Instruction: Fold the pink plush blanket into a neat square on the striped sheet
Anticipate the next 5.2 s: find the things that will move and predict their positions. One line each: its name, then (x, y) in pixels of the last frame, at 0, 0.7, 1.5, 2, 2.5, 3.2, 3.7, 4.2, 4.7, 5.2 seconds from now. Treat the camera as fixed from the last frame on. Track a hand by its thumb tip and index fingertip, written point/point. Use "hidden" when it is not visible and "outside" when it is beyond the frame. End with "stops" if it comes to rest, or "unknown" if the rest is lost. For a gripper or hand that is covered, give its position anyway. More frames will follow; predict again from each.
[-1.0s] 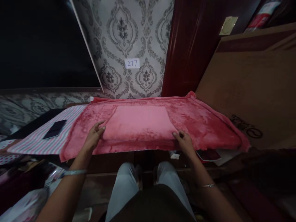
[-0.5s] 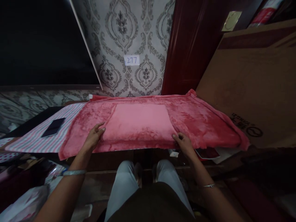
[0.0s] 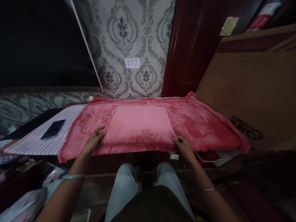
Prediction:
left hand: (107, 132)/(106, 127) (106, 137)/(104, 131) (127, 129)/(124, 120) (126, 128)/(122, 120) (125, 128)/(122, 120) (136, 125)/(132, 116) (144, 134)/(142, 123) (146, 137)/(142, 126) (139, 132)/(136, 123) (137, 123)/(138, 118)
right hand: (172, 137)/(176, 143) (171, 141)/(172, 144) (149, 128)/(150, 120) (148, 128)/(150, 119) (148, 121)/(149, 114) (148, 120)/(151, 114) (144, 118)/(143, 112) (142, 115)/(143, 111) (141, 122)/(140, 117) (139, 132)/(138, 124)

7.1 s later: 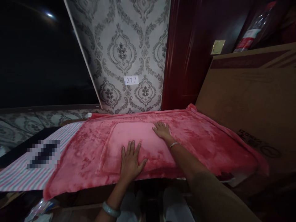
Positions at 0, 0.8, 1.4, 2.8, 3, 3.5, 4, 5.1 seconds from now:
left hand: (144, 158)/(140, 144) (146, 158)/(133, 142) unknown
right hand: (153, 128)/(154, 124) (137, 148)/(132, 140) (169, 133)/(169, 127) (145, 156)/(144, 145) (128, 163)/(125, 150) (162, 143)/(162, 135) (145, 158)/(143, 146) unknown

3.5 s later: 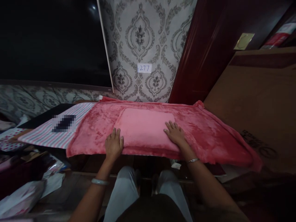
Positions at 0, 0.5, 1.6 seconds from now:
left hand: (121, 137)/(118, 130) (121, 137)/(118, 130) (140, 128)/(139, 120)
right hand: (165, 130)/(166, 123) (149, 139)/(149, 129) unknown

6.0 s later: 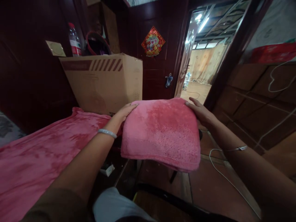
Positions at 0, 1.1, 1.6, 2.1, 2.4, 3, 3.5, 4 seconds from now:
left hand: (139, 103)/(140, 104) (140, 106)/(140, 104) (139, 105)/(138, 105) (158, 112)/(155, 104) (157, 112)/(153, 105) (142, 119)/(141, 107) (99, 142)/(101, 134) outside
right hand: (184, 102)/(185, 99) (186, 106)/(189, 102) (189, 108)/(190, 101) (158, 118)/(158, 104) (159, 118)/(161, 104) (169, 114)/(169, 103) (138, 171)/(129, 154) outside

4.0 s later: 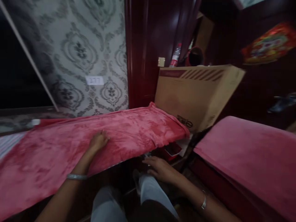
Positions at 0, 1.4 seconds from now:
large coral-pink plush blanket: (99, 145) (117, 140)
left hand: (108, 137)/(106, 131) outside
right hand: (149, 172)/(141, 162) (132, 149)/(130, 141)

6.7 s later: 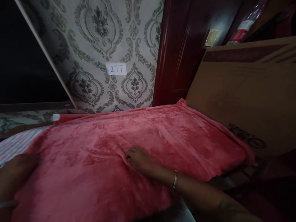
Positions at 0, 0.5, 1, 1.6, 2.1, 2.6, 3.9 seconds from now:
large coral-pink plush blanket: (132, 151) (143, 155) (142, 154) (144, 153) (142, 154) (130, 155) (144, 152)
right hand: (125, 159)/(127, 160) (128, 196)/(124, 182) (119, 182)/(115, 184) (119, 215)/outside outside (161, 161)/(154, 159) (183, 136)/(181, 130)

